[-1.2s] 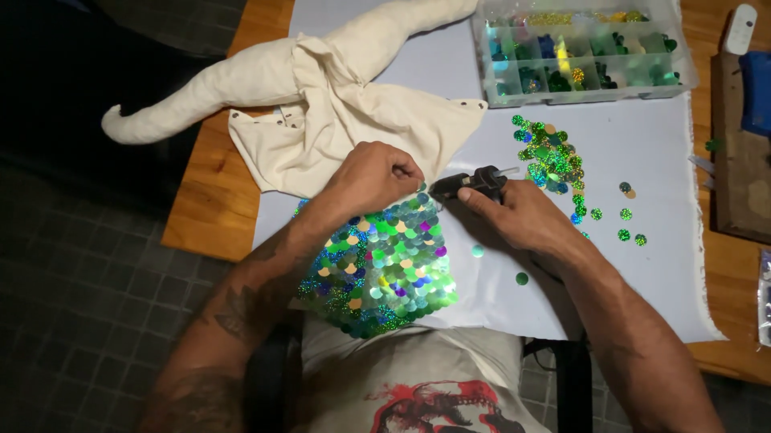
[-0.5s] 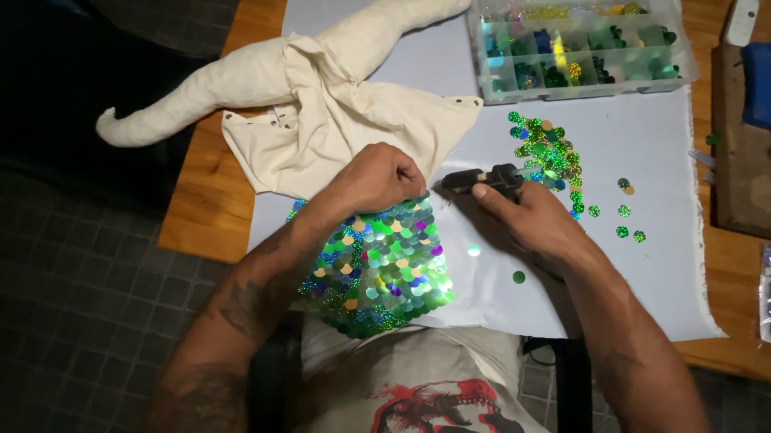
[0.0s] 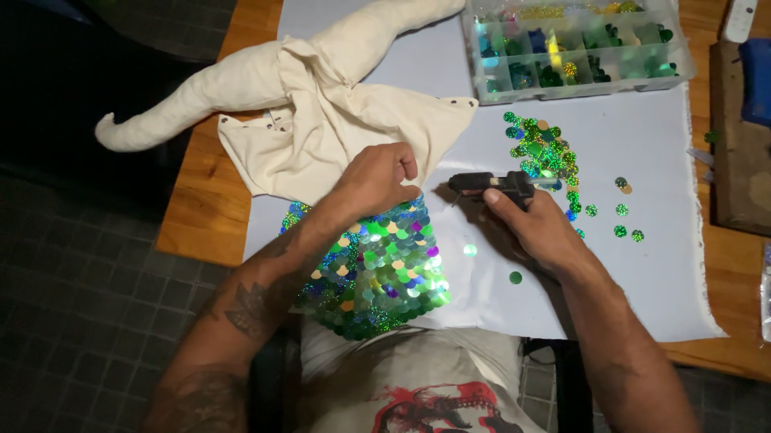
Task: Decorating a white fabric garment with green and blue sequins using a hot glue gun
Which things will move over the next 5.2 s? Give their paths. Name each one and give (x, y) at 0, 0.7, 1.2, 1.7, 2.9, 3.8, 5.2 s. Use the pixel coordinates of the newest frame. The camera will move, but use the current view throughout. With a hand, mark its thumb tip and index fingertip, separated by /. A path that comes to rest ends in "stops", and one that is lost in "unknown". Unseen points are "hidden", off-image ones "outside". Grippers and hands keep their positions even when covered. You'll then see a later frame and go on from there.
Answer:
black hot glue gun: (504, 186) (538, 179) (545, 178) (546, 176) (547, 188) (569, 224) (634, 239)
white fabric garment with sequins: (347, 166) (347, 166) (347, 166) (347, 166) (347, 166) (343, 171) (349, 186)
left hand: (414, 194)/(411, 178) (400, 167)/(412, 158) (388, 196)/(411, 187) (389, 195)/(417, 187) (344, 214)/(354, 198) (331, 231)/(367, 219) (302, 286)/(296, 293)
right hand: (482, 188)/(486, 214) (546, 184)/(510, 189) (552, 183)/(513, 191) (555, 187)/(524, 173) (545, 193)/(521, 190) (561, 230)/(571, 214) (386, 252)/(380, 219)

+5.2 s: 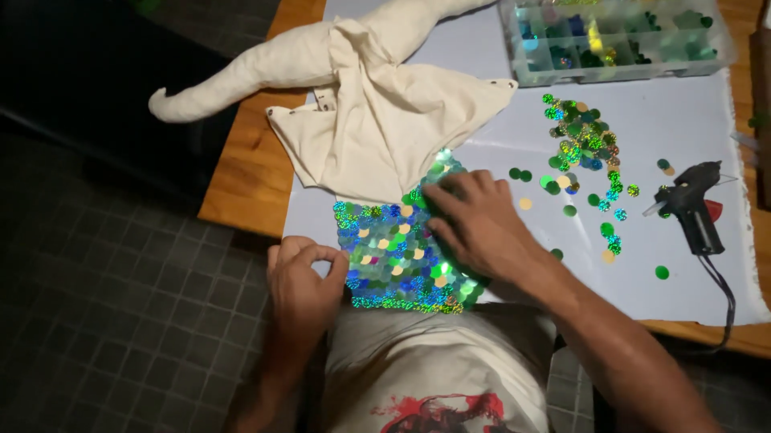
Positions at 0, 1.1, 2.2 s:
left hand: (342, 256)/(336, 263) (335, 133)/(318, 130) (388, 233)/(394, 201)
right hand: (430, 219)/(424, 188) (399, 247)/(418, 192) (413, 241)/(422, 193)

